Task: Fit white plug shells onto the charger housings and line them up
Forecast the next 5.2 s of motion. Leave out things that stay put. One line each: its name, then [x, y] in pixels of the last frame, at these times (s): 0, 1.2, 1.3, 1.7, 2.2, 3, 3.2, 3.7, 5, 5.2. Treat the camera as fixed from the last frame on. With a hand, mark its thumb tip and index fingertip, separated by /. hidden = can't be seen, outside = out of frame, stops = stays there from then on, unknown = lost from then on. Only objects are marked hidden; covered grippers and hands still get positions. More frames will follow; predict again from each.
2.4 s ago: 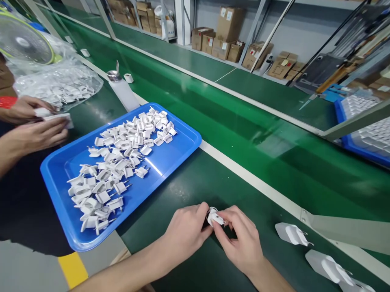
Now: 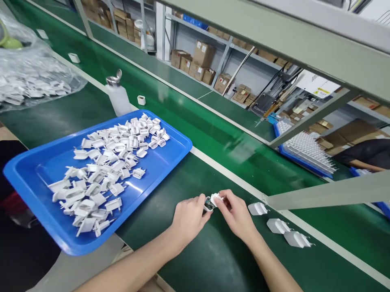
left hand: [204, 207]/[202, 206] [211, 206]/[210, 197] [212, 206]/[210, 197] [211, 204]/[211, 198] [212, 203]/[211, 197] [213, 205]/[210, 199] [214, 208]/[211, 200] [215, 206]/[217, 200] [213, 211]/[214, 200] [214, 209]/[211, 198]

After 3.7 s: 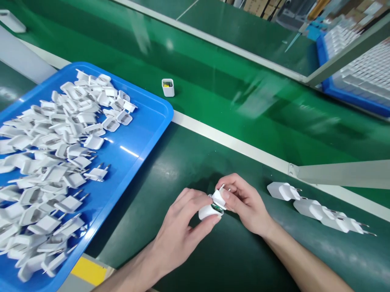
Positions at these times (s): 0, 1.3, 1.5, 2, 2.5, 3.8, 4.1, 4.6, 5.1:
white charger housing: [209, 212] [210, 209] [207, 208] [206, 206] [204, 208] [220, 281] outside [220, 266] [218, 229]
white two-pin plug shell: [219, 198] [221, 201] [215, 205] [214, 205] [208, 208] [222, 256] [223, 277] [222, 251] [225, 230]
left hand: [214, 213]/[216, 204] [213, 214]/[213, 200] [214, 213]/[210, 196] [213, 212]/[209, 197] [213, 212]/[209, 199] [226, 283]/[224, 252] outside/[221, 267] [217, 262]/[218, 242] [220, 230]/[221, 218]
right hand: [221, 190]/[218, 190] [223, 204]/[221, 200] [218, 204]/[217, 204] [221, 206]/[218, 204] [215, 209]/[210, 212] [208, 284]/[218, 270] outside outside/[225, 277] [231, 228]/[228, 238]

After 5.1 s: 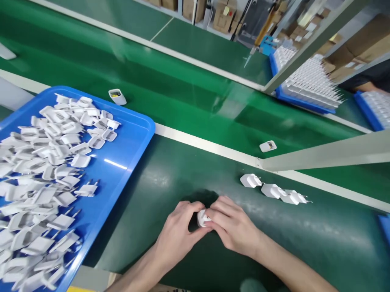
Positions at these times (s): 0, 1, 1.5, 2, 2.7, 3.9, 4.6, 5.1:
white charger housing: [202, 219] [204, 218] [188, 205] stops
white two-pin plug shell: [205, 217] [233, 199] [232, 201] [232, 201] [228, 198] [223, 184] [219, 187] [244, 181]
white charger housing: [268, 146] [268, 146] [266, 173] [264, 206] [212, 185] [217, 188] [216, 188] [236, 179]
white charger housing: [117, 97] [117, 97] [117, 97] [141, 136] [164, 175] [160, 175] [160, 175] [166, 178]
left hand: [204, 220]/[203, 209] [199, 223]/[216, 218] [182, 212]/[193, 194] [174, 116]/[177, 111] [161, 179]/[170, 171] [218, 190]/[217, 179] [212, 191]/[214, 177] [161, 180]/[168, 174]
right hand: [210, 215]/[209, 223] [243, 211]/[240, 199] unknown

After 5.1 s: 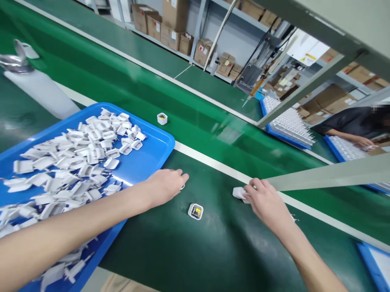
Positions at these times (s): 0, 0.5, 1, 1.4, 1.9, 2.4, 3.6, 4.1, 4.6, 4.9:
white charger housing: [182, 186] [201, 185] [201, 185] [201, 187] [205, 186] [206, 186] [204, 185] [231, 192] [233, 195] [233, 195]
white charger housing: [162, 118] [162, 118] [162, 118] [162, 118] [162, 118] [162, 118] [162, 118] [162, 118] [162, 118] [247, 157]
white two-pin plug shell: hidden hidden [186, 167] [218, 178] [212, 188] [213, 186] [210, 185] [237, 192] [239, 196] [239, 196]
left hand: [177, 188]/[182, 183] [167, 156]/[168, 151] [185, 167]/[187, 162] [202, 192]/[204, 181] [205, 190]/[207, 183] [205, 190]/[205, 184] [205, 192]/[206, 184] [162, 173]/[166, 163] [117, 152]/[126, 150] [132, 153]/[134, 154]
right hand: [246, 189]/[247, 193] [225, 187]/[221, 180] [207, 177]/[203, 165] [219, 177]/[218, 173] [209, 185]/[208, 182] [206, 184]/[208, 183] [205, 181]/[209, 187] [234, 191]/[235, 192] [228, 147]/[229, 150] [240, 158]/[245, 152]

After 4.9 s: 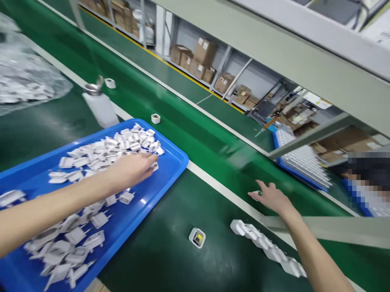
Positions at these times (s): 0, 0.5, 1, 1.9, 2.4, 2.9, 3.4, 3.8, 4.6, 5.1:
white charger housing: [260, 194] [213, 207] [208, 213] [211, 207] [204, 204] [202, 202] [202, 204] [214, 204] hidden hidden
white charger housing: [155, 118] [155, 118] [155, 118] [155, 118] [155, 118] [155, 118] [155, 118] [155, 118] [178, 178] [193, 215]
white two-pin plug shell: [155, 166] [202, 194] [219, 208] [235, 204] [212, 208] [210, 211] [208, 211] [221, 214] hidden hidden
left hand: [154, 166]/[155, 166] [200, 194]/[202, 194] [205, 225]/[215, 208] [208, 219]/[210, 210] [209, 218]/[208, 210] [209, 220]/[209, 209] [207, 218]/[209, 211] [204, 213]/[213, 196] unknown
right hand: [250, 189]/[255, 183] [212, 218]/[210, 202] [222, 206]/[219, 204] [237, 206]/[231, 202] [212, 209]/[211, 208] [213, 212]/[208, 211] [214, 212]/[208, 212] [220, 211]/[223, 219] [162, 184]/[162, 185] [147, 173]/[140, 173]

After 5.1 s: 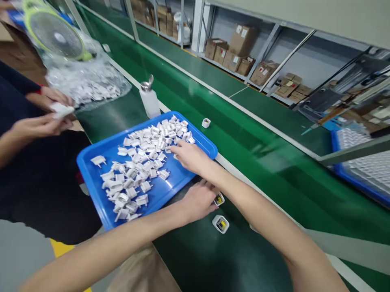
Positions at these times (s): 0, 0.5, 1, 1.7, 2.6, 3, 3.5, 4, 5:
white charger housing: [219, 199] [218, 195] [219, 193] [221, 199] [242, 215] [242, 215] [242, 215] hidden hidden
white charger housing: [206, 122] [206, 122] [206, 122] [206, 122] [238, 153] [217, 197] [214, 201] [220, 200] [221, 200]
white two-pin plug shell: [169, 149] [225, 200] [227, 200] [227, 202] [248, 217] [248, 217] [248, 217] hidden hidden
white two-pin plug shell: hidden hidden hidden hidden [170, 186] [209, 183] [246, 191] [224, 195] [222, 195]
left hand: [216, 206]/[220, 192] [225, 204]/[220, 200] [224, 201]/[221, 196] [223, 201]/[221, 195] [170, 179]/[167, 181] [210, 187]/[213, 173] [208, 206]/[214, 196] [222, 203]/[217, 199] [219, 203]/[217, 200]
right hand: [181, 156]/[175, 156] [226, 199]/[221, 197] [227, 198]/[224, 195] [227, 200]/[222, 198] [236, 157]/[235, 154] [221, 192]/[219, 178] [242, 191]/[238, 186] [225, 194]/[223, 195] [221, 194]/[224, 201]

